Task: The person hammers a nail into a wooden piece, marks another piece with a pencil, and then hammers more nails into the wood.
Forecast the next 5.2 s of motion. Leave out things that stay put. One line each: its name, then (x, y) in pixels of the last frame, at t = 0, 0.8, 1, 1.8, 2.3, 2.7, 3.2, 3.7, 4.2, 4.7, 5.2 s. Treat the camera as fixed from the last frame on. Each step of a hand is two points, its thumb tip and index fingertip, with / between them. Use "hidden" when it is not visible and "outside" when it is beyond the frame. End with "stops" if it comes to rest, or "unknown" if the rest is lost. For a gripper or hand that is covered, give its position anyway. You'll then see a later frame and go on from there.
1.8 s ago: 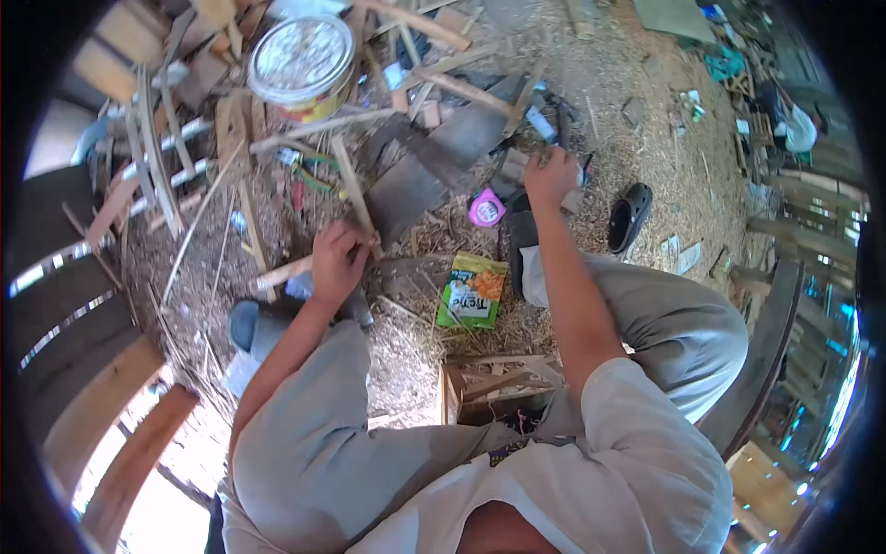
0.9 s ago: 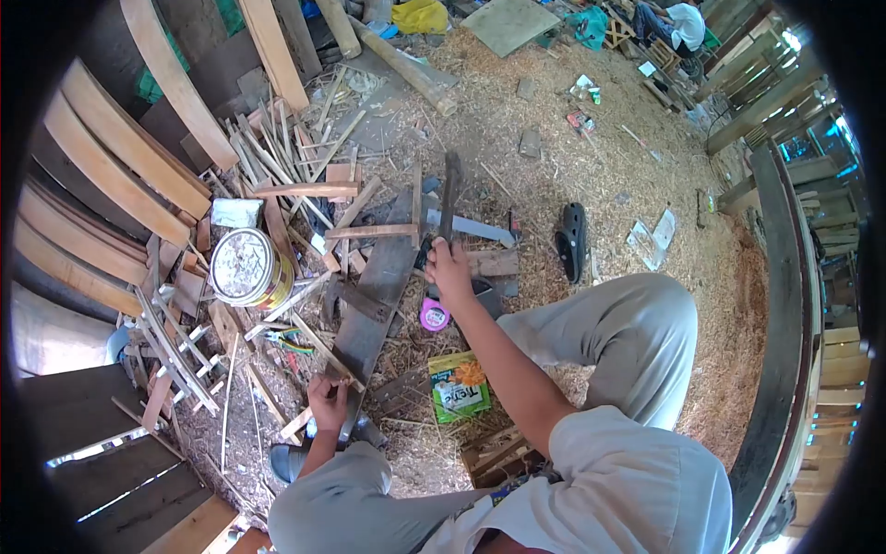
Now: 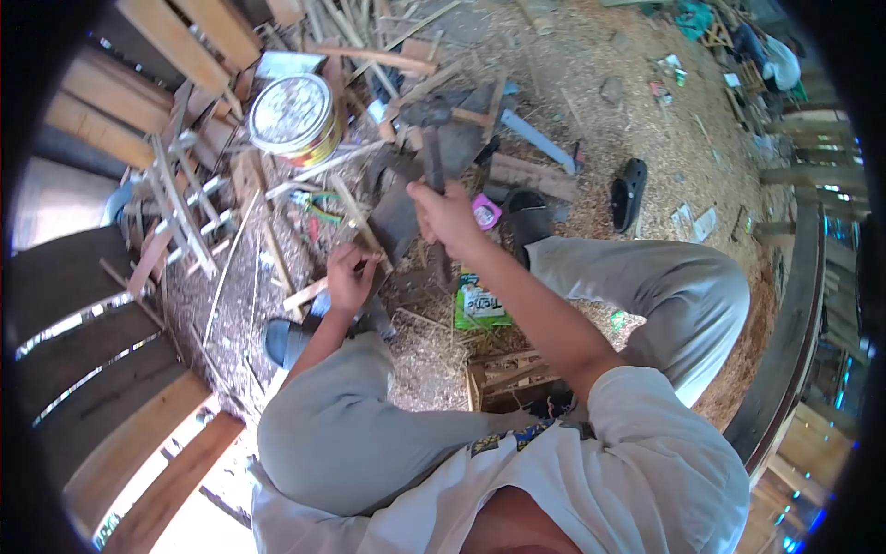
hammer: (433, 159) (407, 255) (400, 238) (387, 220) stops
left hand: (370, 260)/(367, 262) (372, 261)/(368, 261) (372, 262)/(368, 262) (366, 247)/(366, 246) (363, 253)/(364, 243) (360, 258)/(358, 247) (358, 257)/(354, 250) (360, 254)/(357, 247) (361, 252)/(362, 243) (362, 255)/(364, 243) (368, 261)/(362, 258)
right hand: (407, 189)/(417, 201) (404, 281)/(413, 290) (394, 270)/(403, 276) (380, 253)/(395, 247) stops

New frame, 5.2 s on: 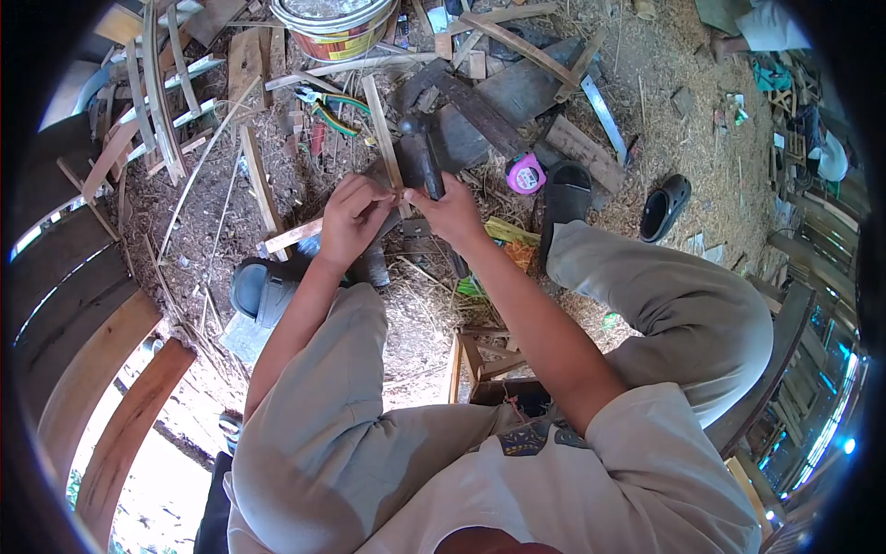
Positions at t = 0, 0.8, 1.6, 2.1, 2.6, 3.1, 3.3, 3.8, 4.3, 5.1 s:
hammer: (426, 159) (427, 161) (426, 160) (427, 160) (425, 159) (423, 159) (432, 146) (428, 187) (434, 209) (438, 217)
right hand: (406, 195)/(417, 187) (406, 197)/(418, 193) (406, 194)/(418, 190) (406, 195)/(422, 192) (406, 195)/(420, 189) (406, 193)/(423, 185) (417, 168)/(430, 186) (440, 214)/(442, 249) (438, 237)/(443, 264) (447, 240)/(448, 268)

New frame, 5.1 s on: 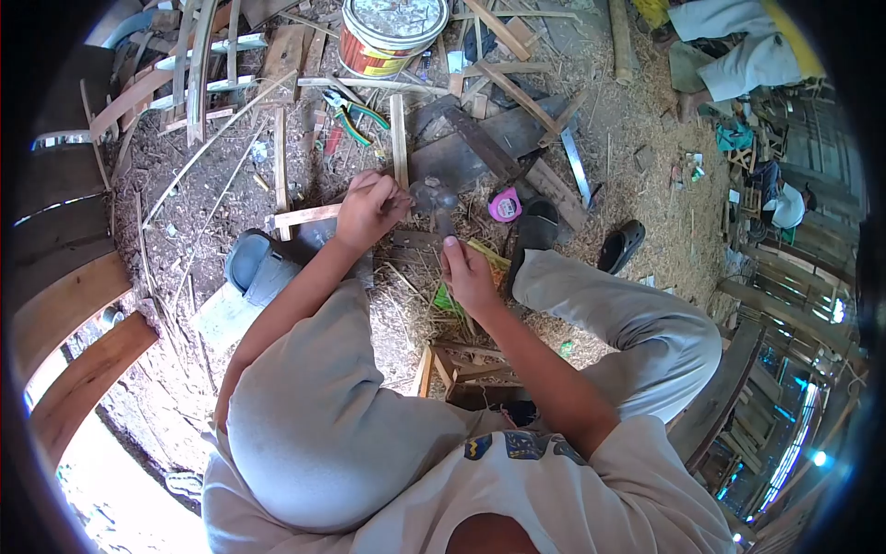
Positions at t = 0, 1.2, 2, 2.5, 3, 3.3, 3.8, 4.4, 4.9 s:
hammer: (443, 219) (440, 220) (436, 222) (449, 213) (449, 215) (446, 217) (445, 212) (451, 200) (423, 181)
L-shaped wooden frame piece: (302, 216) (304, 216) (303, 216) (301, 217) (300, 214) (301, 212) (299, 215) (299, 205) (268, 191)
left hand: (405, 205)/(393, 199) (405, 206)/(394, 200) (405, 205)/(392, 202) (395, 209)/(394, 181) (398, 212)/(390, 189) (392, 215)/(382, 199) (392, 210)/(381, 200) (391, 209)/(382, 201) (354, 190)/(345, 176)
right hand: (448, 238)/(444, 265) (446, 237)/(442, 265) (444, 238)/(440, 268) (455, 234)/(447, 265) (455, 234)/(447, 265) (451, 236)/(444, 266) (449, 231)/(443, 262) (448, 219)/(446, 246) (409, 205)/(412, 224)

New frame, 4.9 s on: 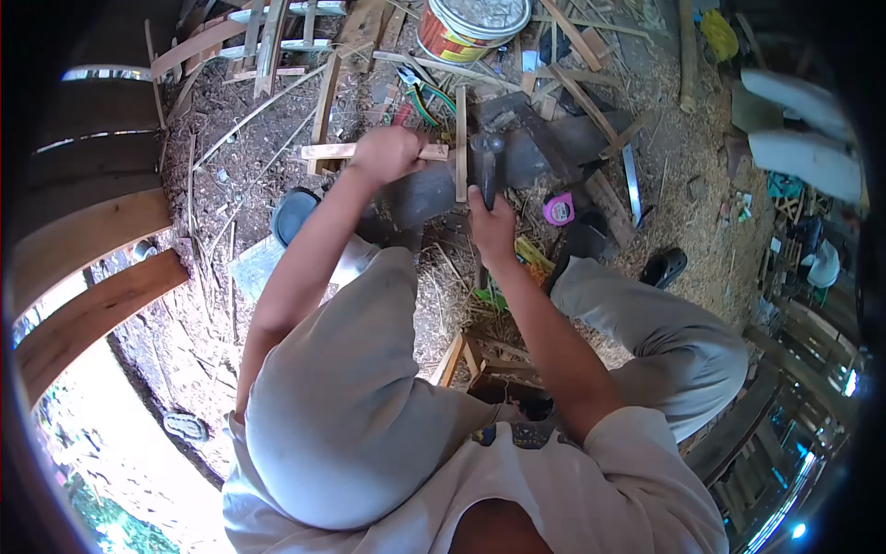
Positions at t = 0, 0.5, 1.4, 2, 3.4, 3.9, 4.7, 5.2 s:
hammer: (487, 169) (363, 145) (328, 168) (341, 162) (445, 111) (451, 110) (459, 116) (457, 146)
L-shaped wooden frame piece: (332, 151) (217, 163) (207, 181) (217, 175) (286, 173) (313, 174) (325, 185) (335, 185)
short wooden strip: (461, 143) (461, 143) (461, 143) (461, 143) (461, 143) (461, 143) (461, 143) (471, 122)
small nail: hidden (222, 188) (203, 216) (204, 213) (377, 155) (425, 159) hidden hidden
left hand: (418, 165)/(411, 150) (265, 165)/(250, 162) (243, 181)/(231, 186) (247, 183)/(236, 187) (375, 167)/(376, 141) (406, 164)/(404, 157) (414, 182)/(409, 169) (422, 192)/(420, 171)
right hand: (470, 190)/(469, 209) (380, 162)/(378, 140) (352, 169)/(353, 159) (361, 164)/(365, 156) (442, 139)/(459, 144) (442, 128)/(454, 145) (449, 146)/(457, 153) (466, 175)/(488, 164)

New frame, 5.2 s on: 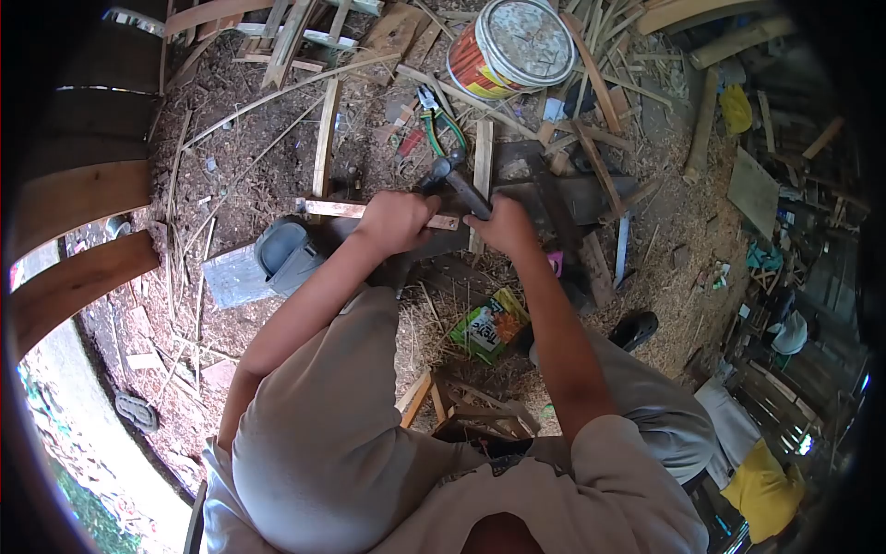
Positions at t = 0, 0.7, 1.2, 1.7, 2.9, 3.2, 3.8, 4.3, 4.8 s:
hammer: (464, 188) (454, 185) (492, 191) (506, 201) (508, 218) (509, 222) (481, 222) stops
L-shaped wooden frame piece: (331, 208) (331, 205) (336, 207) (337, 206) (339, 204) (339, 205) (343, 208) (343, 208) (351, 203)
short wooden strip: (482, 163) (466, 157) (469, 188) (473, 193) (500, 164) stops
left hand: (421, 234)/(423, 211) (419, 231)/(423, 211) (426, 233)/(428, 215) (429, 233)/(439, 212) (423, 243)/(428, 222) (424, 243)/(426, 226) (426, 248)/(426, 229) (428, 247)/(428, 228) (459, 253)/(441, 224)
right hand: (468, 221)/(491, 213) (454, 220)/(479, 198) (455, 221)/(476, 199) (459, 228)/(474, 224) (457, 247)/(491, 230) (460, 244)/(483, 233) (452, 249)/(480, 236) (459, 244)/(474, 236) (467, 246)/(477, 237)

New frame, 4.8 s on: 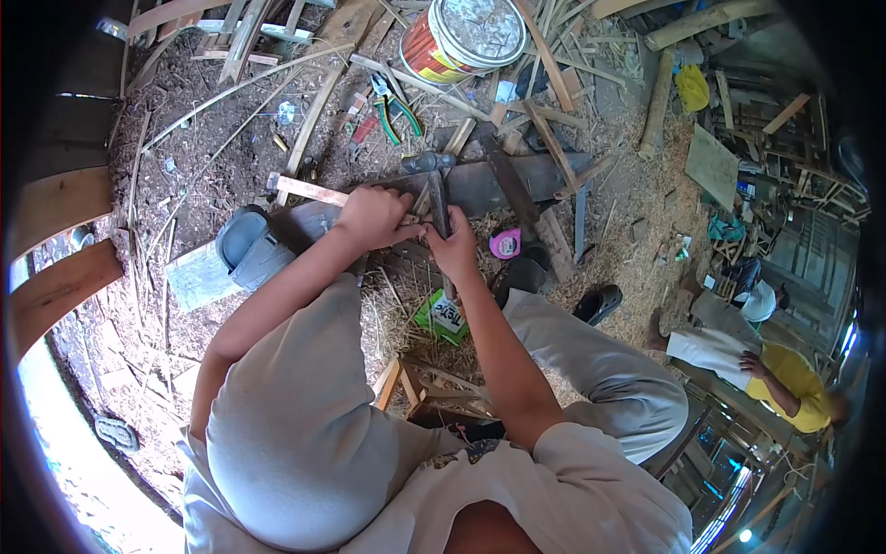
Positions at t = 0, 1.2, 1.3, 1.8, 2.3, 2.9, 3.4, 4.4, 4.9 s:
hammer: (438, 194) (447, 274) stops
short wooden strip: (454, 145) (454, 145) (445, 166) (438, 166) (426, 153) (422, 165) (422, 165) (428, 167) (430, 164)
left hand: (417, 233)/(398, 206) (418, 230)/(391, 212) (417, 231)/(392, 211) (393, 237)/(392, 211) (391, 227)/(406, 200) stops
right hand: (424, 226)/(433, 218) (458, 200)/(467, 191) (434, 198)/(444, 201) (418, 196)/(435, 202) (405, 196)/(413, 205) (435, 228)/(438, 224) (407, 238)/(417, 227) (401, 235)/(416, 223) (401, 231)/(416, 224)

